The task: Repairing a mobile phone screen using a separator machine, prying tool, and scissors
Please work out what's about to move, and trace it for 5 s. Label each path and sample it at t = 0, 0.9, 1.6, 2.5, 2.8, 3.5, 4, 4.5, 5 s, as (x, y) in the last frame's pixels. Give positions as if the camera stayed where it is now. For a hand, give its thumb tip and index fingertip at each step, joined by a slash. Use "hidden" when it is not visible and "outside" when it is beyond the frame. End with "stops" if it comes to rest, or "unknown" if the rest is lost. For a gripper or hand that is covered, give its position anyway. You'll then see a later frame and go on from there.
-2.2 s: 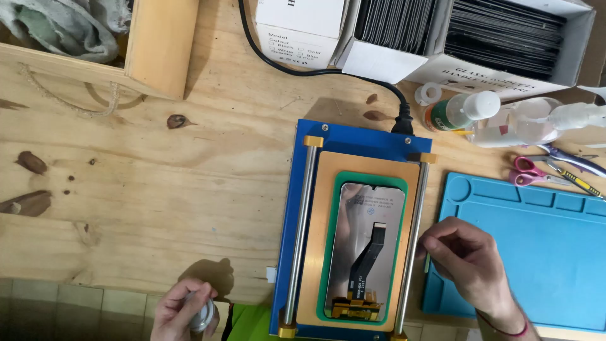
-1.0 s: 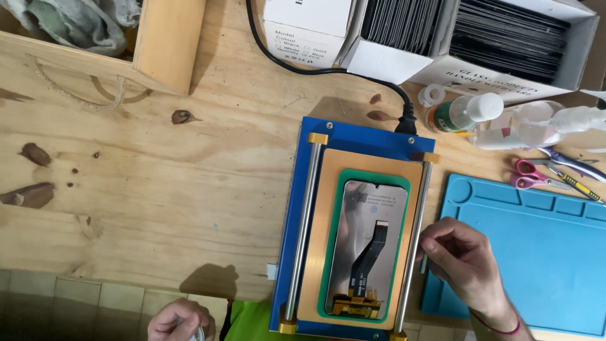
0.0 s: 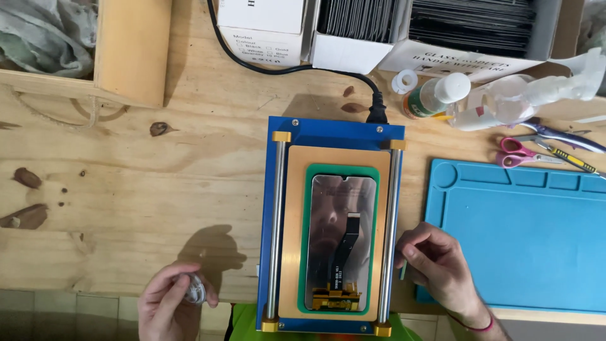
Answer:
small white wire spool: (194, 289) (226, 261) (242, 248) (235, 278) (228, 280) (225, 289) (213, 310) (202, 324) (194, 313)
thin green stick (wire handle): (403, 270) (402, 309) (409, 316) (430, 301) (431, 293) (427, 275) (416, 260) (409, 246) (406, 248)
left hand: (185, 281)/(196, 267) (233, 250)/(238, 247) (248, 225)/(261, 238) (243, 256)/(256, 267) (236, 257)/(249, 269) (234, 268)/(245, 276) (221, 288)/(231, 298) (208, 301)/(218, 310) (187, 294)/(202, 294)
right hand: (407, 246)/(404, 253) (405, 286)/(407, 297) (412, 295)/(412, 303) (437, 279)/(435, 288) (437, 270)/(436, 281) (433, 252)/(430, 263) (421, 236)/(420, 246) (413, 225)/(413, 231) (409, 226)/(407, 233)

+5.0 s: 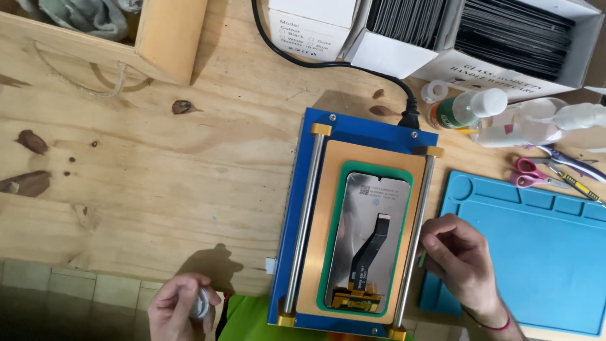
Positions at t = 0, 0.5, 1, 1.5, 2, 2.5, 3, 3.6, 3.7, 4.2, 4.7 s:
small white wire spool: (198, 303) (198, 282) (220, 268) (229, 263) (239, 248) (251, 249) (258, 255) (261, 261) (260, 264) (248, 283) (231, 300)
thin green stick (wire handle): (422, 258) (417, 264) (414, 278) (412, 292) (407, 311) (398, 329) (413, 322) (428, 315) (432, 311) (434, 293) (427, 279)
left hand: (193, 283)/(207, 285) (185, 273)/(182, 268) (217, 262)/(220, 250) (236, 248)/(235, 237) (247, 235)/(251, 237) (257, 230)/(264, 238) (263, 231)/(274, 246) (274, 240)/(278, 253) (273, 244)/(276, 255) (260, 260)/(268, 274) (241, 278)/(248, 287)
right hand: (428, 237)/(425, 243) (425, 243)/(421, 250) (422, 257)/(417, 264) (419, 271)/(413, 277) (414, 290)/(410, 297) (404, 307)/(400, 313) (396, 313)/(395, 319) (437, 293)/(434, 301) (439, 290)/(437, 297) (441, 272)/(436, 280) (432, 257)/(429, 266)

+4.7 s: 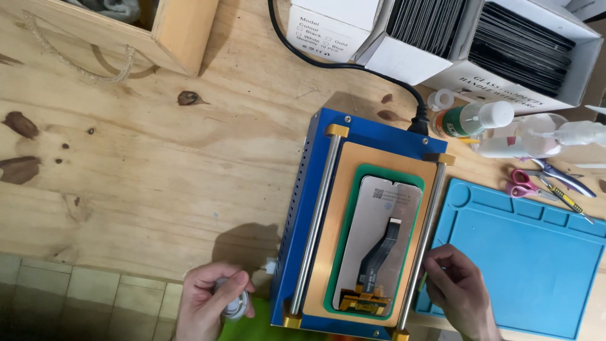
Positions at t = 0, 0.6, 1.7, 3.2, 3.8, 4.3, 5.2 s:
small white wire spool: (232, 298) (199, 331) (204, 329) (205, 276) (211, 265) (232, 258) (254, 245)
thin green stick (wire handle): (423, 281) (422, 267) (422, 263) (420, 276) (416, 293) (418, 303) (399, 332)
left hand: (244, 276)/(249, 285) (204, 304)/(221, 314) (211, 306)/(223, 318) (202, 263)/(203, 250) (210, 259)/(209, 243) (233, 244)/(233, 235) (261, 225)/(265, 230)
right hand: (429, 260)/(425, 268) (427, 246)/(426, 254) (429, 242)/(426, 249) (423, 253)/(420, 258) (420, 271)/(417, 277) (422, 282)/(419, 288) (403, 309)/(398, 317)

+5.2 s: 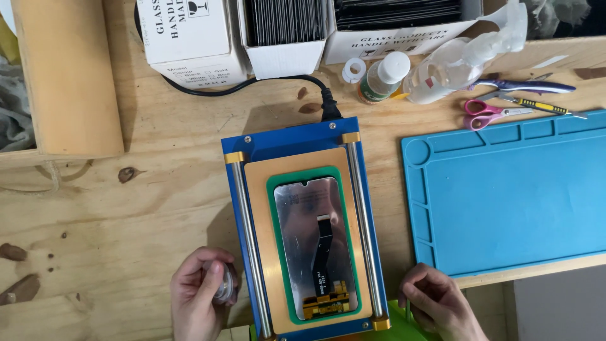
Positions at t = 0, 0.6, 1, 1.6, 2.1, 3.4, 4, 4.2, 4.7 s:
small white wire spool: (221, 281) (231, 284) (232, 288) (221, 296) (206, 315) (161, 339) (204, 309) (209, 303) (209, 303)
thin green stick (wire handle): (408, 309) (418, 313) (442, 292) (441, 267) (423, 257) (392, 244) (392, 254) (392, 256) (399, 264)
left hand: (218, 262)/(230, 263) (231, 258)/(241, 266) (235, 261)/(243, 271) (229, 271)/(232, 284) (215, 291)/(218, 304) (159, 338)/(162, 318) (195, 302)/(194, 292) (207, 300)/(195, 288) (206, 292)/(212, 282)
right hand: (406, 284)/(404, 293) (416, 286)/(414, 292) (440, 269)/(432, 262) (444, 242)/(441, 252) (422, 231)/(420, 241) (387, 219)/(387, 228) (389, 228)/(388, 238) (390, 233)/(389, 240) (397, 239)/(396, 248)

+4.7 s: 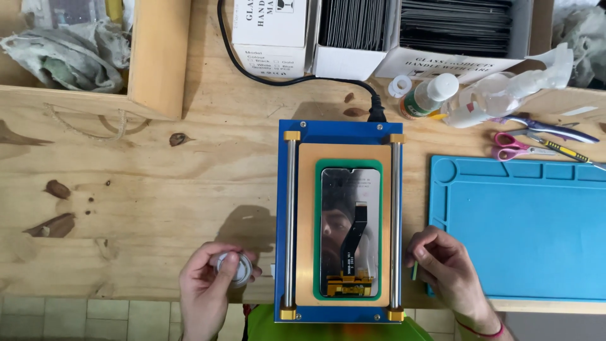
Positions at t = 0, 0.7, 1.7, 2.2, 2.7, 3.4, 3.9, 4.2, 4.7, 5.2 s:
small white wire spool: (235, 269) (253, 257) (255, 251) (254, 271) (247, 291) (235, 307) (229, 312) (224, 314) (209, 297) (215, 284)
thin green stick (wire handle): (415, 270) (419, 292) (434, 295) (432, 278) (426, 265) (414, 244) (413, 237) (411, 241) (410, 256) (410, 271)
left hand: (234, 258)/(240, 250) (262, 244)/(267, 243) (265, 230)/(274, 240) (261, 247)/(274, 257) (253, 266)/(265, 275) (241, 282)/(253, 292) (236, 289)/(246, 299) (225, 293)/(237, 297) (206, 275)/(219, 280) (213, 260)/(222, 266)
right hand: (416, 246)/(415, 254) (423, 268)/(421, 277) (435, 272)/(433, 282) (435, 255)/(432, 264) (427, 242)/(425, 251) (414, 224)/(414, 232) (414, 218)/(413, 225) (410, 223)/(408, 228) (407, 236)/(407, 242) (409, 251)/(407, 257)

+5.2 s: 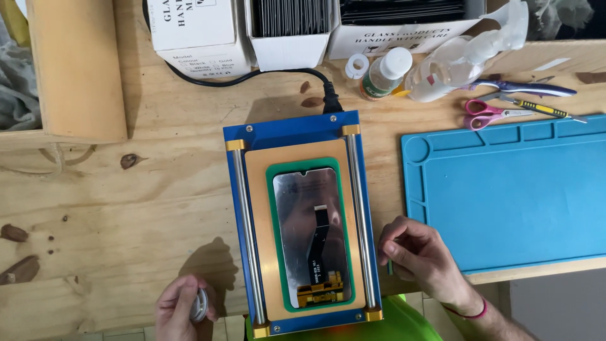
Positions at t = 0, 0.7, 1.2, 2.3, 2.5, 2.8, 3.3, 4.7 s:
small white wire spool: (197, 304) (212, 286) (220, 279) (229, 287) (228, 294) (223, 306) (220, 318) (175, 313)
thin green stick (wire handle): (390, 265) (398, 291) (401, 309) (425, 270) (423, 261) hidden hidden (387, 255)
left hand: (191, 281)/(202, 285) (207, 262)/(217, 267) (220, 252)/(230, 261) (232, 264)/(250, 272) (232, 269)/(250, 280) (228, 280)/(244, 292) (225, 293)/(239, 304) (157, 300)/(180, 289)
right hand: (387, 244)/(386, 251) (395, 267)/(396, 274) (398, 284)/(398, 292) (427, 244)/(425, 255) (424, 237)/(422, 246) (413, 229)/(415, 240) (401, 217)/(402, 228) (382, 232)/(382, 237)

